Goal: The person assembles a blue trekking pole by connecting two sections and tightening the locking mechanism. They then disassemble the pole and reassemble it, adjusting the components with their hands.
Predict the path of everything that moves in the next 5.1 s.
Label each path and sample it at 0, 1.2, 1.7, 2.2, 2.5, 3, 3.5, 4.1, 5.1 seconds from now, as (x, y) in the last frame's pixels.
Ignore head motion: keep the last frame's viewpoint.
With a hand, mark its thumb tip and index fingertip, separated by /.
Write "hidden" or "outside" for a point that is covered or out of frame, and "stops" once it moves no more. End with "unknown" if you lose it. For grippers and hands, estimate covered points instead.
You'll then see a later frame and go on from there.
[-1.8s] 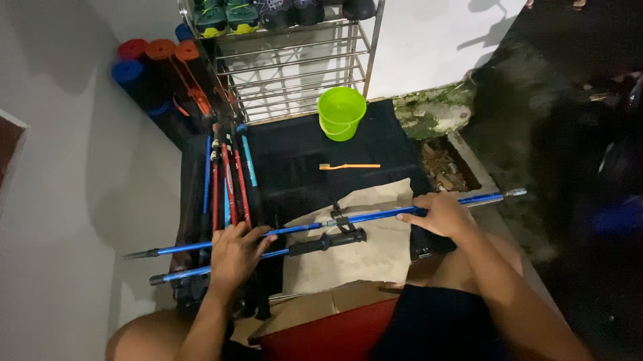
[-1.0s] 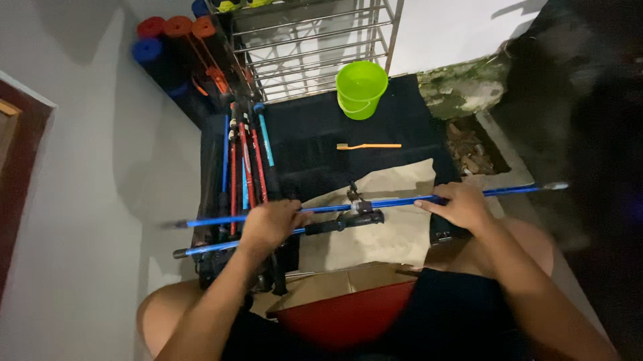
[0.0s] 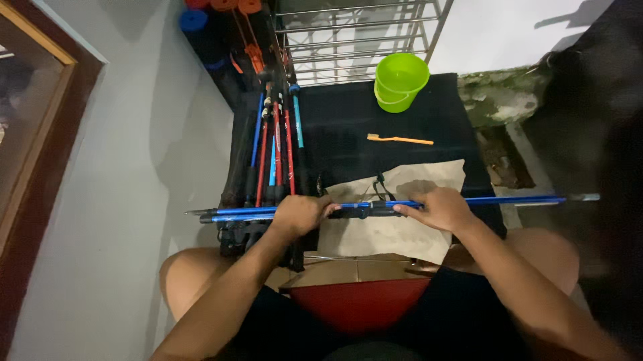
thin blue pole section with pointed tip: (279, 210) (279, 214) (281, 217) (276, 209) (276, 210) (278, 212) (280, 218) (279, 218) (297, 228)
blue middle pole section with metal expander: (477, 202) (482, 195) (486, 194) (476, 201) (481, 204) (485, 197) (486, 196) (478, 207) (501, 189)
left hand: (336, 207)/(330, 207) (339, 207)/(329, 213) (337, 211)/(327, 213) (335, 206)/(323, 211) (330, 209)/(319, 217) (325, 214)/(319, 211) (334, 218)/(326, 215) (339, 221)/(327, 218) (329, 231)/(322, 226)
right hand: (400, 209)/(416, 210) (393, 212)/(416, 207) (391, 209)/(418, 216) (386, 213)/(406, 214) (380, 211)/(407, 208) (395, 210)/(409, 203) (391, 214)/(414, 212) (379, 211)/(406, 222) (398, 215)/(422, 210)

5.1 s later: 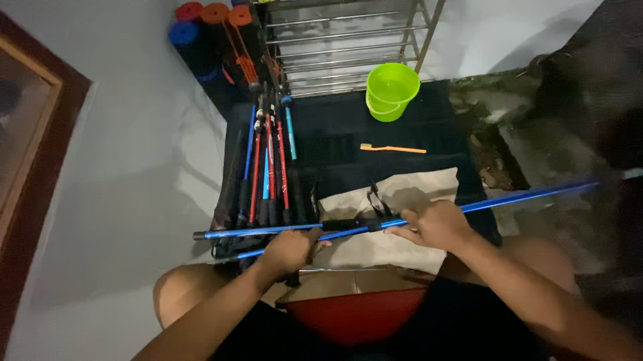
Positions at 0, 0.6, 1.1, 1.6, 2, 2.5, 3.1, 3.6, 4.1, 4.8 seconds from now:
thin blue pole section with pointed tip: (291, 245) (284, 243) (285, 242) (299, 230) (305, 231) (308, 235) (304, 228) (306, 228) (307, 227) (308, 237)
blue middle pole section with metal expander: (492, 203) (479, 201) (473, 206) (482, 203) (496, 208) (496, 217) (492, 212) (489, 214) (483, 213) (455, 222)
left hand: (323, 247)/(317, 242) (335, 240)/(322, 239) (337, 236)/(328, 238) (325, 238)/(323, 225) (295, 241)/(287, 238) (299, 244)/(289, 242) (321, 233)/(311, 234) (321, 231)/(321, 229) (296, 236)/(295, 232) (333, 242)/(331, 232)
right hand: (391, 230)/(416, 224) (373, 231)/(395, 224) (364, 233)/(386, 227) (378, 228)/(395, 223) (399, 227)/(426, 224) (395, 233)/(417, 231) (391, 226)/(416, 228) (385, 229)/(408, 233) (380, 225)/(401, 229) (351, 234)/(372, 238)

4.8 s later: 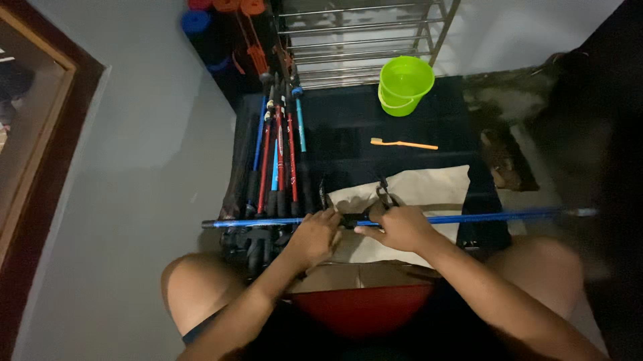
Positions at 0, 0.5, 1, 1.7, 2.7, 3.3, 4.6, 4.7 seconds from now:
thin blue pole section with pointed tip: (316, 229) (314, 236) (250, 210) (224, 205) (209, 201) (205, 203) (156, 228) (168, 224)
blue middle pole section with metal expander: (467, 219) (467, 220) (379, 199) (352, 190) (325, 202) (325, 199) (279, 207) (287, 206)
left hand: (342, 234)/(339, 224) (336, 240)/(338, 230) (278, 218)/(280, 207) (258, 212)/(255, 201) (278, 208)/(281, 200) (278, 207)/(280, 198) (333, 210)/(339, 196) (329, 205)/(336, 196)
right hand: (361, 227)/(382, 231) (356, 238)/(370, 230) (429, 205)/(432, 196) (473, 171)/(470, 169) (430, 206)/(429, 194) (431, 197)/(435, 182) (366, 243)/(359, 231) (345, 239)/(341, 223)

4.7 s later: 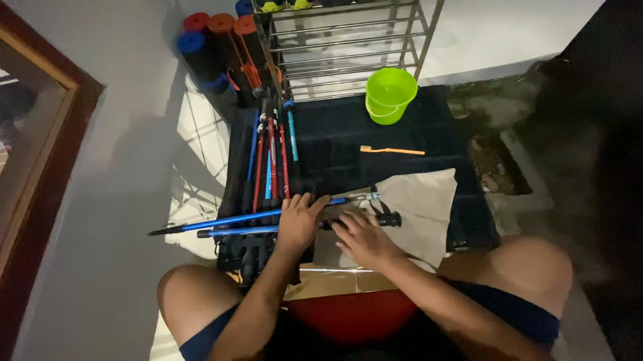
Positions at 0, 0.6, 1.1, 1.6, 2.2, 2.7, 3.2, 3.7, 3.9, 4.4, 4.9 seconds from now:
thin blue pole section with pointed tip: (164, 232) (154, 242) (175, 245) (172, 241) (180, 238) (176, 238) (177, 238) (177, 237) (177, 238) (180, 236) (171, 236)
blue middle pole section with metal expander: (279, 212) (268, 212) (279, 217) (278, 219) (287, 220) (286, 222) (287, 223) (288, 223) (288, 224) (290, 223) (284, 225)
blue pole section with black handle: (303, 227) (430, 201) (428, 207) (473, 204) (474, 206) (479, 205) (483, 207) (486, 208) (485, 211) (485, 209) (482, 204)
left hand: (320, 210)/(327, 200) (313, 207)/(319, 195) (323, 211)/(326, 201) (327, 212)/(327, 205) (334, 218)/(331, 209) (331, 220)/(330, 212) (339, 221)/(333, 216) (337, 222)/(333, 217) (336, 227)/(336, 216) (362, 216)/(359, 209) (344, 225)/(334, 232)
right hand: (337, 242)/(333, 226) (451, 216)/(437, 193) (380, 221)/(375, 211) (420, 201)/(429, 209) (425, 206)/(428, 204) (428, 206)/(430, 202) (426, 210)/(439, 217) (427, 212)/(433, 212) (426, 211)/(430, 207) (424, 214)/(438, 218) (422, 213)/(439, 219)

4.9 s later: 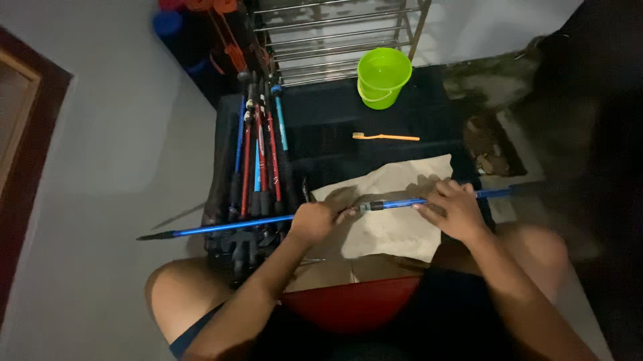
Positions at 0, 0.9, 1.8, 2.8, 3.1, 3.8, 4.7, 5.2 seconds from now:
thin blue pole section with pointed tip: (154, 237) (154, 235) (191, 219) hidden hidden hidden hidden hidden
blue middle pole section with metal expander: (273, 220) (271, 219) (281, 211) (318, 204) (327, 209) hidden hidden hidden
blue pole section with black handle: (477, 195) (469, 195) (466, 197) (449, 196) (454, 199) (388, 209) (393, 202) (398, 206)
left hand: (335, 217)/(325, 225) (355, 215)/(334, 223) (331, 219)/(332, 195) (299, 219)/(296, 200) (290, 218)/(288, 215) (297, 232)/(282, 227) (282, 217)/(280, 209) (288, 221)/(287, 214)
right hand: (415, 204)/(432, 210) (407, 205)/(419, 206) (400, 203)/(411, 203) (381, 205)/(395, 204) (391, 206)/(403, 209) (388, 213)/(389, 201) (439, 206)/(444, 191) (422, 208)/(423, 200)

